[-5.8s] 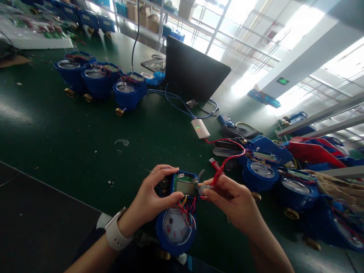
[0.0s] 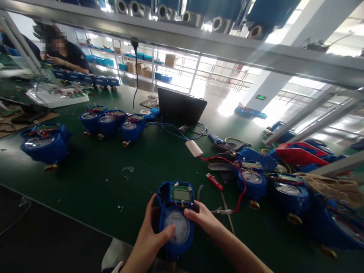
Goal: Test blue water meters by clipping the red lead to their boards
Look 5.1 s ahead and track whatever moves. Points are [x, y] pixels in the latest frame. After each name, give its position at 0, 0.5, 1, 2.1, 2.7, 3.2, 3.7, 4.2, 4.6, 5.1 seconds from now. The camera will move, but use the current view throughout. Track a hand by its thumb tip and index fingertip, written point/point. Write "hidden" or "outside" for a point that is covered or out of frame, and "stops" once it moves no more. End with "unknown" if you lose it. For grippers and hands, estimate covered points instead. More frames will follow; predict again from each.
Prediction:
red-handled cutting pliers: [200, 194] [200, 194] [200, 194] [200, 194] [200, 194] [202, 210] [205, 228] [196, 227] [199, 229] [208, 224]
left hand: [173, 220]/[155, 196] [170, 215]/[160, 192] [176, 212]/[173, 197] [180, 200]/[181, 199] [172, 224]/[176, 228] [170, 222]/[176, 221] [173, 224]/[180, 221] [173, 223]/[178, 224] [173, 224]/[178, 226] [177, 183]/[169, 171]
right hand: [185, 209]/[176, 203] [198, 211]/[196, 181] [188, 204]/[188, 178] [176, 184]/[182, 173] [198, 205]/[195, 175] [216, 216]/[195, 199] [216, 243]/[202, 230] [205, 242]/[197, 235] [213, 243]/[205, 238] [220, 232]/[209, 212]

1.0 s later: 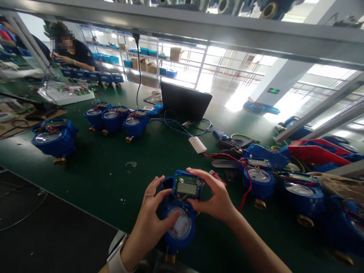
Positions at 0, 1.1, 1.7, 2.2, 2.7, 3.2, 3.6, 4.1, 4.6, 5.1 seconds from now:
red test lead with clip: [249, 176] [249, 176] [249, 176] [249, 176] [249, 176] [249, 176] [249, 176] [249, 176] [249, 181] [243, 167]
red-handled cutting pliers: [202, 201] [202, 201] [202, 201] [204, 207] [205, 225] [196, 224] [199, 225] [209, 221] [212, 222] [212, 222]
left hand: [175, 207]/[173, 193] [180, 196]/[181, 195] [171, 219]/[175, 223] [169, 217]/[175, 217] [172, 219]/[178, 217] [172, 218]/[177, 220] [171, 219]/[177, 221] [177, 179]/[170, 167] [176, 189]/[169, 171] [179, 195]/[178, 173]
right hand: [188, 200]/[188, 174] [176, 180]/[182, 169] [198, 201]/[196, 171] [218, 213]/[197, 195] [216, 241]/[202, 227] [204, 239]/[196, 231] [212, 240]/[204, 234] [221, 230]/[211, 209] [232, 209]/[234, 212] [221, 191]/[217, 183]

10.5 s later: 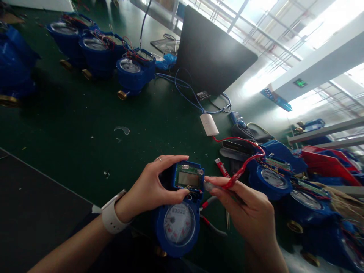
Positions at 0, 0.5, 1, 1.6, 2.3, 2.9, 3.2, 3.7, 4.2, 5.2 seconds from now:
blue water meter: [180, 210] [181, 210] [181, 210] [179, 209] [178, 212] [176, 208] [175, 207] [184, 207] [184, 207] [186, 218]
red test lead with clip: [251, 159] [251, 158] [248, 155] [258, 159] [280, 181] [286, 184] stops
metal tweezers: [228, 219] [228, 219] [228, 219] [228, 219] [228, 219] [238, 206] [232, 204] outside hidden [258, 186]
left hand: [185, 191]/[190, 158] [186, 191]/[189, 159] [186, 192]/[189, 161] [185, 191]/[188, 160] [181, 207]/[186, 169] [185, 198]/[187, 166] [181, 190]/[182, 160] outside/[253, 258] [250, 258]/[264, 258] [229, 181]/[228, 172]
right hand: [212, 188]/[207, 182] [212, 187]/[208, 181] [210, 187]/[206, 180] [220, 187]/[216, 182] [253, 208]/[246, 198] [228, 207]/[228, 211] [228, 206]/[226, 204] [244, 261]/[243, 260] [255, 269]/[236, 241] [206, 207]/[206, 187]

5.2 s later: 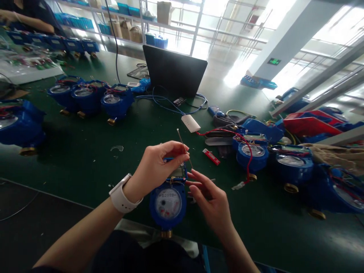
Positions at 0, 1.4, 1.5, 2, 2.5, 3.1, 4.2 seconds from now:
blue water meter: [169, 194] [169, 199] [169, 200] [170, 202] [169, 200] stops
metal tweezers: [184, 149] [190, 157] [190, 157] [196, 161] [190, 155] [182, 151] [184, 154]
left hand: [190, 157]/[190, 152] [193, 163]/[196, 160] [194, 164]/[197, 161] [195, 167]/[196, 166] [193, 162]/[193, 159] [188, 158]/[189, 152] [189, 162]/[190, 156]
right hand: [190, 186]/[188, 172] [189, 183]/[182, 176] [189, 183]/[182, 176] [189, 185]/[181, 177] [188, 185]/[181, 176] stops

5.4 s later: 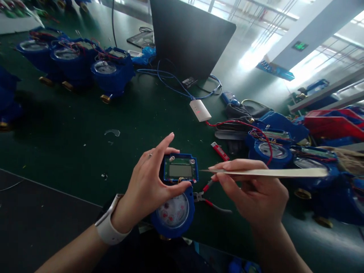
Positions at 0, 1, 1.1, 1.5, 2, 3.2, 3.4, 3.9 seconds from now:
blue water meter: [175, 197] [173, 196] [174, 196] [173, 196] [173, 196] [173, 212] stops
metal tweezers: [262, 174] [239, 178] [243, 183] [229, 216] [254, 184] [226, 164] [225, 161] [209, 153]
left hand: [186, 179]/[175, 135] [184, 181]/[178, 144] [184, 181]/[178, 145] [184, 181]/[178, 148] [184, 181]/[177, 147] [207, 180]/[206, 153] [218, 172]/[220, 167] [209, 168]/[211, 163]
right hand: [218, 175]/[221, 170] [204, 177]/[199, 175] [204, 178]/[199, 175] [205, 195]/[199, 185] [209, 179]/[209, 173] [206, 171]/[202, 173] [205, 171]/[210, 181] [225, 219]/[203, 178]

